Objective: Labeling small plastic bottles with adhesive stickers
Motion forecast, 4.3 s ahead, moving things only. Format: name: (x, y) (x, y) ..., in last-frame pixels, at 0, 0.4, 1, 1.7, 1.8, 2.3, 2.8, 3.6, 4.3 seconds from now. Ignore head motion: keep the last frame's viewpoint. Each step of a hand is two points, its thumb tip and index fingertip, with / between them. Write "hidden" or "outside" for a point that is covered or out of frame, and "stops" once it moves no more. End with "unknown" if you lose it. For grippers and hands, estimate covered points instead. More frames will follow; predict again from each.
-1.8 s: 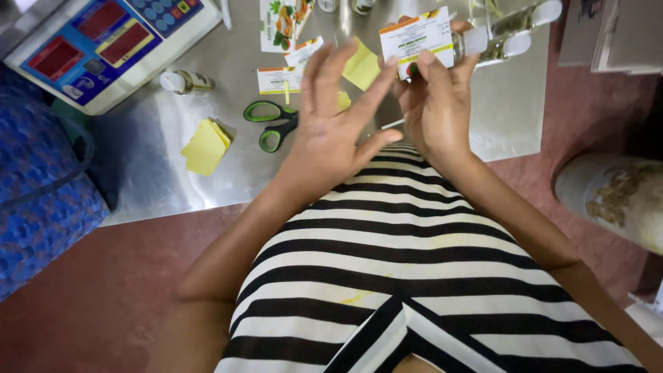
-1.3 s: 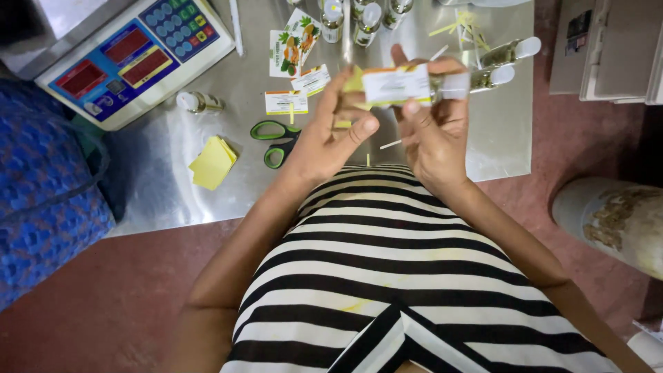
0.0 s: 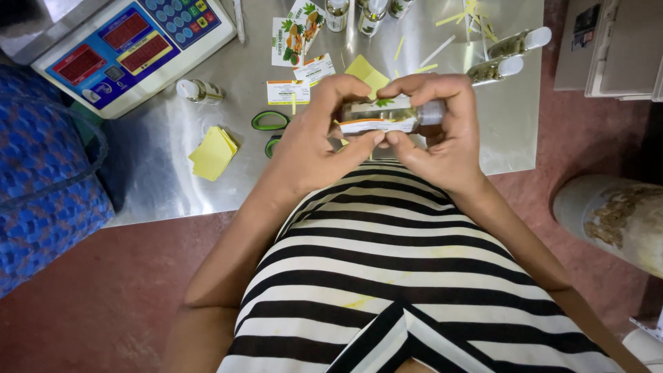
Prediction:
small clear plastic bottle with white cap: (390, 116) (381, 116) (381, 112) (381, 110) (380, 111) (373, 123) (372, 121) (350, 116) (349, 126)
white sticker label with orange and yellow stripes: (377, 125) (367, 123) (365, 113) (370, 114) (369, 115) (360, 132) (370, 129) (350, 120) hidden
left hand: (374, 136)/(364, 98) (370, 138)/(362, 102) (373, 125)/(361, 104) (381, 132)/(366, 94) (379, 132)/(364, 95) (378, 143)/(364, 107) (365, 112)/(365, 103) (382, 127)/(337, 109) (378, 128)/(326, 120)
right hand: (390, 133)/(417, 100) (386, 130)/(406, 103) (385, 122)/(407, 102) (385, 122)/(389, 87) (386, 124)/(391, 92) (383, 131)/(385, 110) (390, 118)/(387, 110) (369, 133)/(358, 123) (362, 149)/(358, 143)

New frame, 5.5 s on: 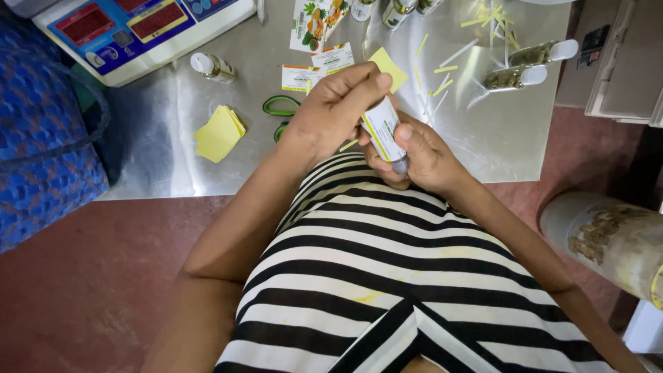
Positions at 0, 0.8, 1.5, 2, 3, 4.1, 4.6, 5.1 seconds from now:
small clear plastic bottle with white cap: (382, 128) (387, 124) (383, 132) (378, 134) (388, 122) (379, 125) (385, 112) (386, 119)
white sticker label with orange and yellow stripes: (382, 130) (388, 126) (380, 130) (373, 133) (388, 123) (378, 124) (386, 104) (386, 119)
left hand: (389, 79)/(380, 109) (397, 80)/(381, 100) (378, 101)/(398, 107) (365, 96)/(397, 120) (371, 119)/(404, 93) (374, 91)/(389, 104) (401, 115)/(386, 81) (389, 72)/(382, 96)
right hand: (402, 128)/(363, 140) (404, 105)/(377, 145) (390, 136)/(369, 109) (383, 142)/(369, 116) (397, 131)/(374, 127) (391, 130)/(364, 111) (407, 95)/(384, 149) (401, 102)/(371, 134)

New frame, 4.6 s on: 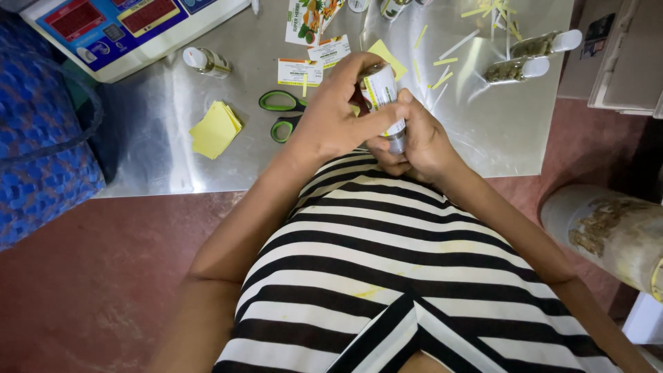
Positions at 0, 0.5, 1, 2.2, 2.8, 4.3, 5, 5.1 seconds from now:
small clear plastic bottle with white cap: (384, 106) (385, 113) (379, 120) (381, 131) (384, 140) (391, 134) (394, 131) (389, 123)
white sticker label with orange and yellow stripes: (385, 97) (385, 113) (379, 120) (378, 141) (376, 151) (385, 143) (393, 140) (389, 130)
left hand: (401, 109)/(385, 74) (389, 64)/(382, 89) (361, 45)/(404, 95) (395, 148)/(402, 125) (390, 163)/(408, 138) (396, 153)/(406, 120) (395, 151)/(400, 118) (395, 142)/(391, 109)
right hand: (407, 88)/(384, 143) (401, 95)/(370, 128) (396, 118)/(365, 123) (394, 148)/(370, 88) (392, 157)/(382, 97) (372, 126)/(361, 89) (413, 95)/(369, 78) (440, 98)/(370, 71)

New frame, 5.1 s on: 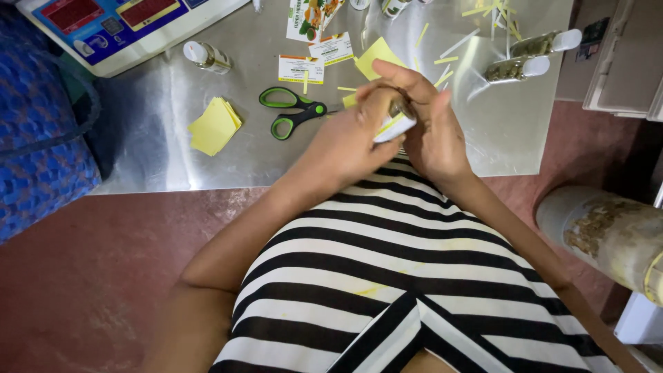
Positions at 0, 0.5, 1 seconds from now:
right hand: (447, 94)/(376, 68) (396, 108)/(369, 74) (426, 79)/(366, 60)

